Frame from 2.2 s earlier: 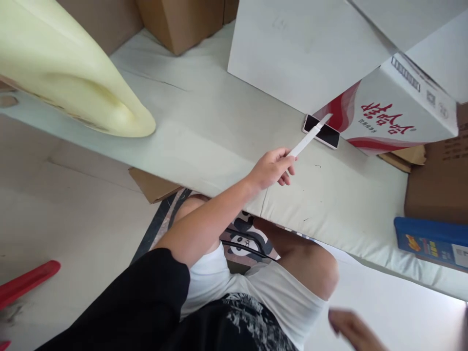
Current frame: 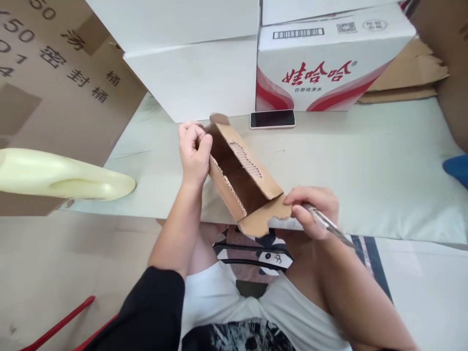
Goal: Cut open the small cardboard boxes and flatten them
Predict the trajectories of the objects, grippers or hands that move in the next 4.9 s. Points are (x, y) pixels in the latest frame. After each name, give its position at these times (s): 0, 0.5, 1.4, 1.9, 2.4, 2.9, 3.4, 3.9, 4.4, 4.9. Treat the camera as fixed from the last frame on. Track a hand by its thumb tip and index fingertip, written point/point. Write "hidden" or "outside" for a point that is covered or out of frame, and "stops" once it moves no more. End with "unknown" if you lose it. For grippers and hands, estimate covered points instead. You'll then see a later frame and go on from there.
white utility knife: (328, 224) (318, 209) (310, 185) (288, 167) (326, 152) (315, 154) (332, 144) (365, 133) (325, 159) (316, 166)
small brown cardboard box: (244, 177) (248, 167) (245, 159) (222, 147) (269, 135) (261, 146) (257, 149) (273, 174) stops
left hand: (208, 129)/(200, 143) (180, 141)/(178, 139) (215, 139)/(216, 137) unknown
right hand: (288, 205)/(282, 208) (287, 199)/(282, 171) (280, 181)/(272, 176) (271, 166)/(264, 162) (300, 148)/(289, 145) (287, 153)/(281, 152) (315, 148)/(314, 134) (349, 149)/(385, 110) (307, 130)/(297, 135) (285, 150)/(285, 145)

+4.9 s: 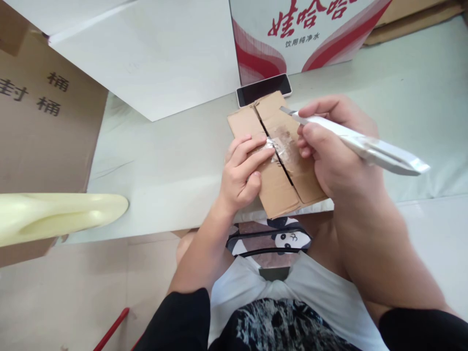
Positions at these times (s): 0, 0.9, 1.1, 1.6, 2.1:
white utility knife: (347, 139) (362, 137) (360, 140) (380, 138) (358, 148)
right hand: (298, 126)/(297, 119) (298, 129)/(303, 121) (300, 129)/(303, 120) (303, 125)/(299, 129) (294, 142)/(290, 141)

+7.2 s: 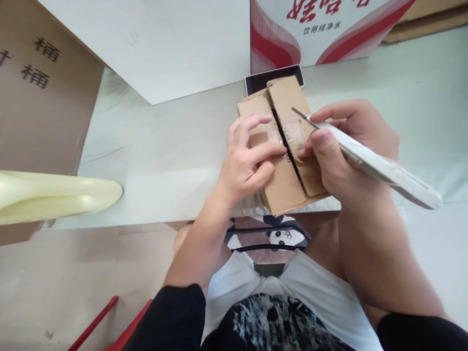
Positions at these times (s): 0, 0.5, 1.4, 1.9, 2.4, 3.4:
white utility knife: (358, 154) (360, 155) (367, 152) (376, 149) (369, 152) (372, 154)
left hand: (269, 156)/(281, 152) (263, 158)/(283, 154) (267, 159)/(288, 154) (263, 156)/(283, 146) (263, 156)/(284, 146) (256, 153)/(273, 138)
right hand: (306, 131)/(304, 123) (309, 130)/(310, 123) (317, 129)/(312, 122) (341, 118)/(321, 119) (315, 128)/(314, 122) (325, 139)/(332, 109)

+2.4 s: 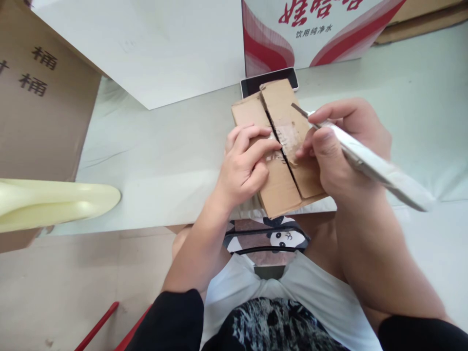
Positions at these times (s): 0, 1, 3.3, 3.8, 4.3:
white utility knife: (358, 154) (360, 156) (293, 152) stops
small brown cardboard box: (279, 148) (275, 147) (229, 144) (233, 149) (230, 152)
left hand: (258, 159)/(278, 149) (251, 156)/(268, 141) (183, 129)/(180, 133) unknown
right hand: (305, 131)/(305, 125) (316, 142)/(321, 112) (299, 142)/(290, 134) (286, 154)/(273, 128) (294, 130)/(307, 134)

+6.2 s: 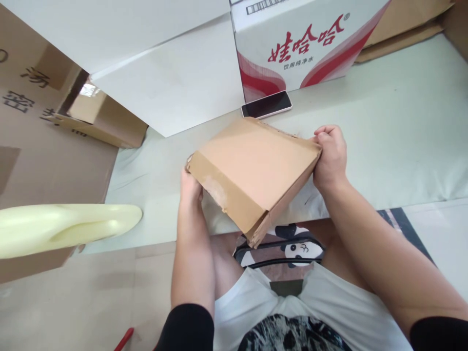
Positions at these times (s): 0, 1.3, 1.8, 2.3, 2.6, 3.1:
white utility knife: (291, 161) (291, 161) (291, 161) (291, 161) (291, 161) (272, 159)
small brown cardboard box: (252, 175) (244, 146) hidden outside stops
left hand: (208, 156)/(202, 156) (183, 155)/(187, 151) (186, 156)/(191, 149) (180, 157)/(183, 152) (175, 160)/(178, 158) (151, 172)/(151, 171)
right hand: (317, 132)/(313, 137) (285, 158)/(282, 156) outside unknown

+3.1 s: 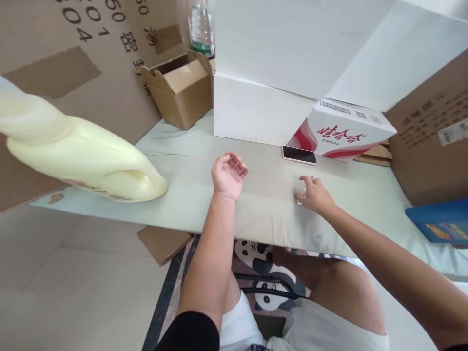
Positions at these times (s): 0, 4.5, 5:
white utility knife: (303, 191) (290, 187) (290, 186)
right hand: (299, 194)/(301, 182) (291, 197)/(289, 189) (291, 197)/(289, 189)

